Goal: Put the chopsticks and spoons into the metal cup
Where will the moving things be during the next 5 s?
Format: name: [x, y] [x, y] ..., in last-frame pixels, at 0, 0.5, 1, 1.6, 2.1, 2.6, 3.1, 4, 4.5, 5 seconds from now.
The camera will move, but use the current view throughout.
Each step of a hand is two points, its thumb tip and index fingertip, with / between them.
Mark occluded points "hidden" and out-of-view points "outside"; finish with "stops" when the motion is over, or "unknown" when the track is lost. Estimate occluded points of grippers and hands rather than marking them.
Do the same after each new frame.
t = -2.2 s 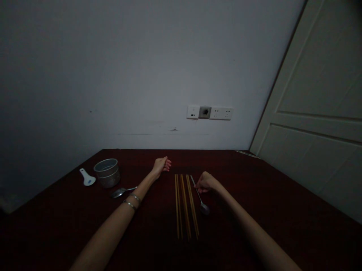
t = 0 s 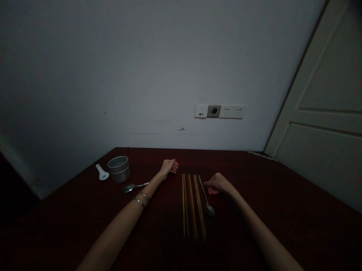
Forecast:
shorter metal spoon: [135, 186] [135, 186] [146, 187] [148, 186] [178, 168] [208, 177] [218, 182] [213, 193] stops
left hand: [175, 159]/[178, 165] [173, 161]/[174, 164] [145, 188]/[146, 186] [146, 185]/[145, 189] [178, 160]/[179, 161] [206, 167]/[207, 169] [201, 163]/[202, 168] [175, 159]/[177, 162] [175, 160]/[176, 162] [178, 155]/[180, 160]
right hand: [203, 183]/[208, 188] [217, 172]/[217, 179] [217, 174]/[217, 181] [216, 175]/[217, 181] [214, 166]/[213, 170] [211, 161]/[207, 161] [214, 164]/[214, 164] [207, 178]/[208, 179] [207, 180]/[209, 181] [211, 174]/[212, 178]

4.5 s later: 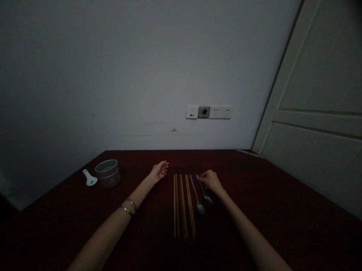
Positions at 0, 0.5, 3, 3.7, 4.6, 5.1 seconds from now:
white ceramic soup spoon: [90, 178] [90, 178] hidden [191, 161] [199, 169] [202, 171]
right hand: [198, 180]/[200, 181] [202, 174]/[203, 178] [209, 171]/[209, 175] [206, 163]/[204, 164] [199, 163]/[198, 163] [202, 164]/[201, 164]

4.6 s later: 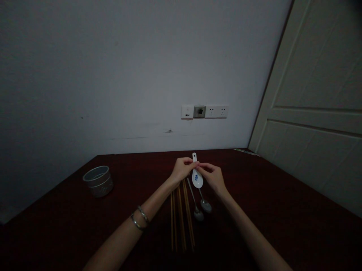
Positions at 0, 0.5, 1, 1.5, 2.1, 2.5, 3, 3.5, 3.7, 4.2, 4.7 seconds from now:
white ceramic soup spoon: [197, 173] [200, 175] [208, 184] [207, 188] stops
metal cup: [98, 181] [98, 181] [98, 181] [98, 181] [98, 181] [98, 181] [98, 181] [98, 181] [98, 181] [97, 184] [130, 175]
left hand: [200, 161]/[197, 166] [196, 161]/[191, 154] [169, 162]/[169, 161] [166, 165]/[166, 165] [165, 165]/[166, 166] [165, 165]/[166, 166] [166, 161]/[166, 160] [121, 152]/[121, 140] [95, 169]/[95, 152] [93, 184]/[82, 169] unknown
right hand: [196, 167]/[196, 166] [199, 168]/[198, 167] [207, 179]/[207, 180] [207, 183]/[207, 184] [207, 185]/[208, 184] [207, 185]/[208, 185] [218, 170]/[217, 173] [220, 172]/[219, 175] stops

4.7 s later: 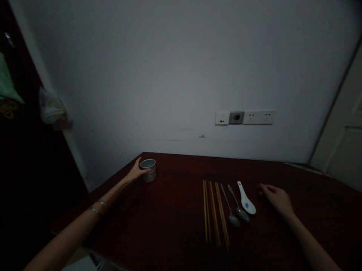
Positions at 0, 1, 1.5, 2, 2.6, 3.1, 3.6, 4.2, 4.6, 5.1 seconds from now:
metal cup: [169, 168] [217, 163] stops
pair of wooden chopsticks: [206, 210] [206, 210] [206, 210] [206, 210] [206, 210] [206, 210] [206, 205] [205, 198] [213, 177] [219, 177]
right hand: [261, 185]/[259, 188] [259, 182]/[257, 187] [260, 182]/[258, 188] [259, 182]/[257, 187] [259, 183]/[257, 188] [259, 184]/[257, 189] [259, 184]/[257, 189] [260, 177]/[257, 181] [220, 173]/[215, 172] [218, 175]/[215, 174]

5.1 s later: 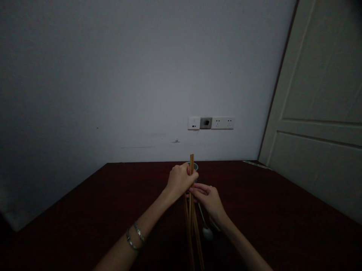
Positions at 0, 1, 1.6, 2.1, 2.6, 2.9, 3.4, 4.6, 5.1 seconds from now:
pair of wooden chopsticks: [192, 191] [192, 191] [187, 187] [186, 187] [189, 183] [188, 184] [189, 185] [188, 182] [187, 127]
left hand: [193, 172]/[190, 175] [196, 169]/[197, 168] [193, 167]/[196, 166] [193, 167]/[195, 166] [193, 168]/[196, 166] [193, 168]/[196, 166] [194, 168]/[197, 165] [192, 164]/[195, 163] [187, 109]/[187, 110]
right hand: [190, 188]/[188, 186] [192, 192]/[187, 188] [202, 169]/[198, 163] [191, 161]/[187, 158] [192, 162]/[187, 159] [192, 162]/[187, 159] [192, 161]/[188, 159] [203, 152]/[198, 150] [223, 166]/[222, 167]

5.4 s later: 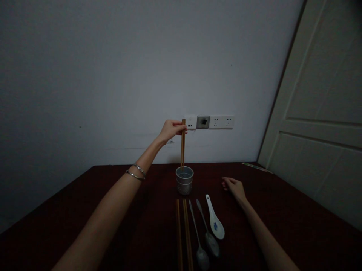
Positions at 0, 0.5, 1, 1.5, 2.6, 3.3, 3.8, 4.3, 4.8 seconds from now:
pair of wooden chopsticks: [183, 145] [183, 158] [183, 161] stops
left hand: [187, 126]/[187, 128] [186, 142]/[186, 142] [186, 147]/[185, 147] [185, 148]/[184, 148] [186, 155]/[185, 155] [171, 179]/[165, 184] [180, 208]/[173, 211] [182, 210]/[177, 206] [182, 210]/[177, 204]

